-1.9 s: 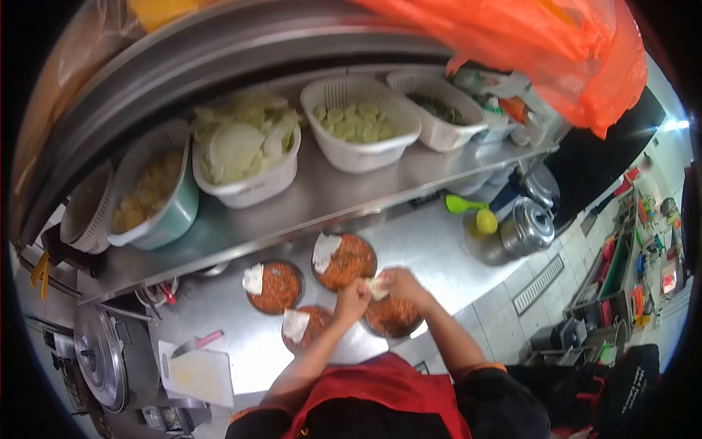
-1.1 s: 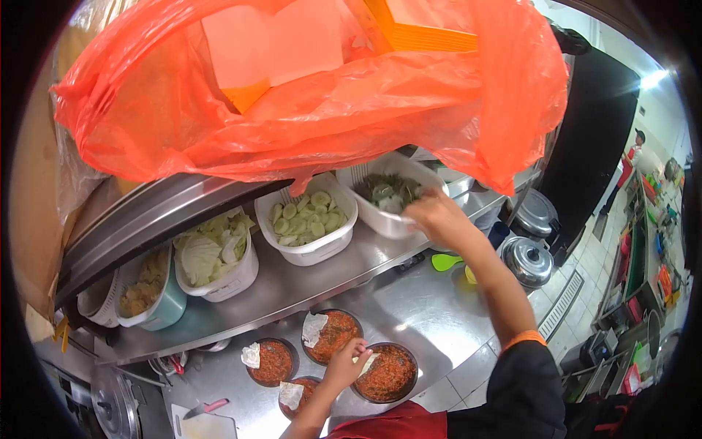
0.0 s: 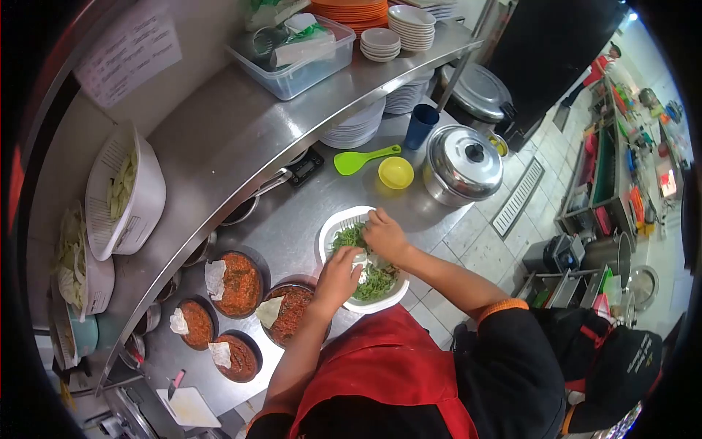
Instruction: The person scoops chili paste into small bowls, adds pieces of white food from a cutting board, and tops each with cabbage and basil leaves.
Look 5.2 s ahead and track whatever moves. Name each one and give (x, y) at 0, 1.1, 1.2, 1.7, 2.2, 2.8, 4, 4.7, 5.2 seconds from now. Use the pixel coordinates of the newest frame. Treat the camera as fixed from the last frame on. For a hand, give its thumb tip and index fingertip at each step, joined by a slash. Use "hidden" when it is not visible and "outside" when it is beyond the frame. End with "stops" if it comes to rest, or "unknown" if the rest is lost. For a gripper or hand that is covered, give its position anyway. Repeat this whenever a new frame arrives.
basil sprig: hidden hidden hidden hidden hidden hidden (306, 282) (314, 285) (286, 292)
left hand: (358, 265)/(357, 250) (262, 320)/(250, 313) (261, 320)/(249, 314) (270, 314)/(255, 306) (364, 278)/(363, 273) (350, 265)/(348, 252) (305, 282)/(313, 275) (325, 291)/(325, 277) (276, 299)/(279, 293)
right hand: (371, 236)/(371, 231) (267, 308)/(271, 300) (265, 313)/(269, 306) (368, 272)/(370, 270) (388, 251)/(390, 250) (377, 260)/(375, 250) (382, 288)/(381, 282) (369, 268)/(368, 263) (288, 299)/(281, 283)

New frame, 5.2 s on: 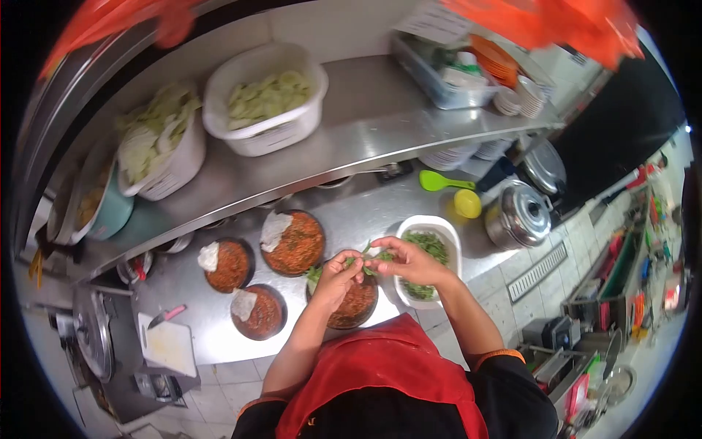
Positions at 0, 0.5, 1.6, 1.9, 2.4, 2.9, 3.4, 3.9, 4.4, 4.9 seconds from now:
basil sprig: (371, 259) (272, 231) stops
basil sprig: hidden (275, 310) (241, 306) stops
left hand: (361, 261)/(363, 258) (277, 312)/(275, 301) (233, 308)/(230, 304) (222, 311)/(217, 304) (404, 276)/(408, 268) (413, 268)/(416, 265) (432, 275)/(427, 258) (438, 259)/(438, 249) (409, 253)/(407, 250) (249, 319)/(241, 316)
right hand: (380, 263)/(373, 249) (271, 230)/(271, 224) (242, 307)/(242, 304) (269, 292)/(267, 286) (439, 279)/(437, 271) (451, 261)/(448, 262) (441, 267)/(441, 262) (445, 261)/(446, 262) (439, 257)/(440, 252) (264, 303)/(266, 300)

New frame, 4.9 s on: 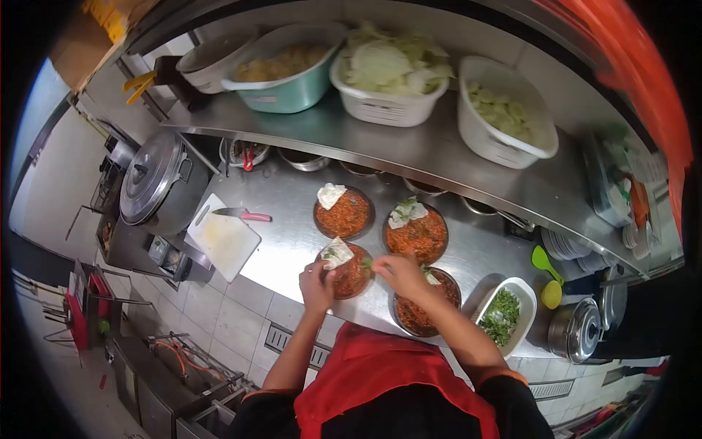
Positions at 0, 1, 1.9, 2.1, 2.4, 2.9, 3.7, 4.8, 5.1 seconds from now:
bunch of basil leaves: hidden hidden hidden hidden hidden (530, 311) (525, 308) (500, 312) (510, 327)
left hand: (341, 273)/(336, 265) (464, 318)/(473, 312) (502, 319)/(510, 312) (484, 334)/(488, 330) (498, 325)/(502, 324) (527, 314)/(528, 304) (521, 318)/(520, 306) (503, 320)/(501, 315) (510, 329)/(506, 330)
right hand: (376, 270)/(377, 269) (492, 339)/(490, 337) (504, 338)/(504, 340) (523, 350)/(522, 352) (516, 303)/(514, 303) (534, 321)/(534, 318) (526, 317)/(526, 311) (538, 324)/(537, 324) (515, 330)/(514, 324)

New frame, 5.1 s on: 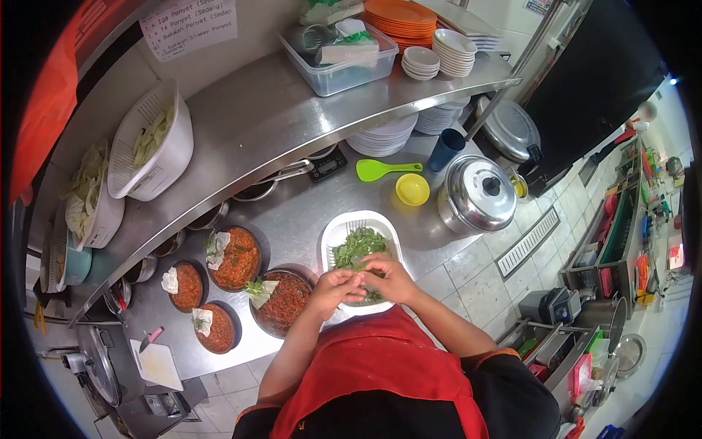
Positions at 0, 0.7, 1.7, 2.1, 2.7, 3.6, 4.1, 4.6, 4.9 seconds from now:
bunch of basil leaves: (358, 274) (279, 301) (295, 279) (295, 278) (295, 276) (337, 263) (328, 258) stops
left hand: (358, 277)/(361, 278) (290, 303)/(292, 303) (301, 289)/(304, 287) (300, 290)/(303, 287) (303, 288)/(305, 285) (347, 271)/(344, 270) (336, 259)/(334, 258) (343, 261)/(338, 264) (342, 263)/(345, 259)
right hand: (364, 275)/(359, 269) (377, 239)/(373, 236) (379, 253)/(375, 250) (363, 262)/(364, 257) (379, 269)/(379, 270) (365, 261)/(361, 261) (348, 277)/(345, 271) (380, 263)/(380, 260) (374, 249)/(374, 249)

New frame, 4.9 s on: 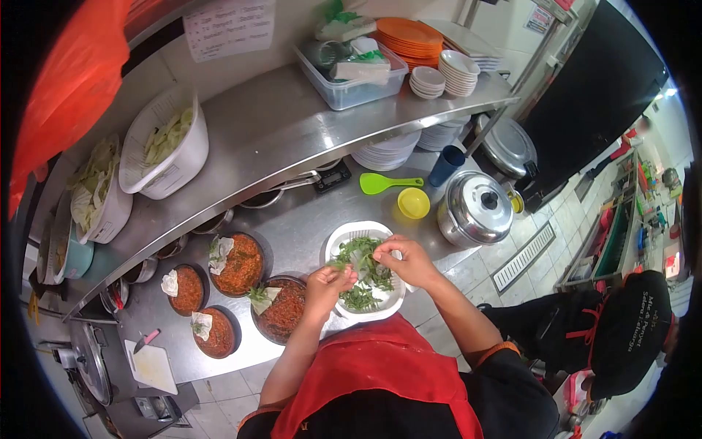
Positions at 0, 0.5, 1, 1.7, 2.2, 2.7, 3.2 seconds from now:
bunch of basil leaves: (338, 264) (292, 279) (244, 288) (370, 267) (345, 258) (192, 306) (158, 288)
left hand: (348, 270)/(350, 266) (302, 277)/(309, 272) (257, 296)/(265, 294) (368, 268)/(371, 263) (328, 266)/(334, 263) (193, 320)/(198, 312) (165, 304)/(168, 300)
right hand: (379, 257)/(379, 258) (318, 270)/(315, 275) (294, 300)/(290, 298) (385, 278)/(381, 277) (358, 269)/(359, 264) (201, 314)/(204, 310) (163, 292)/(162, 287)

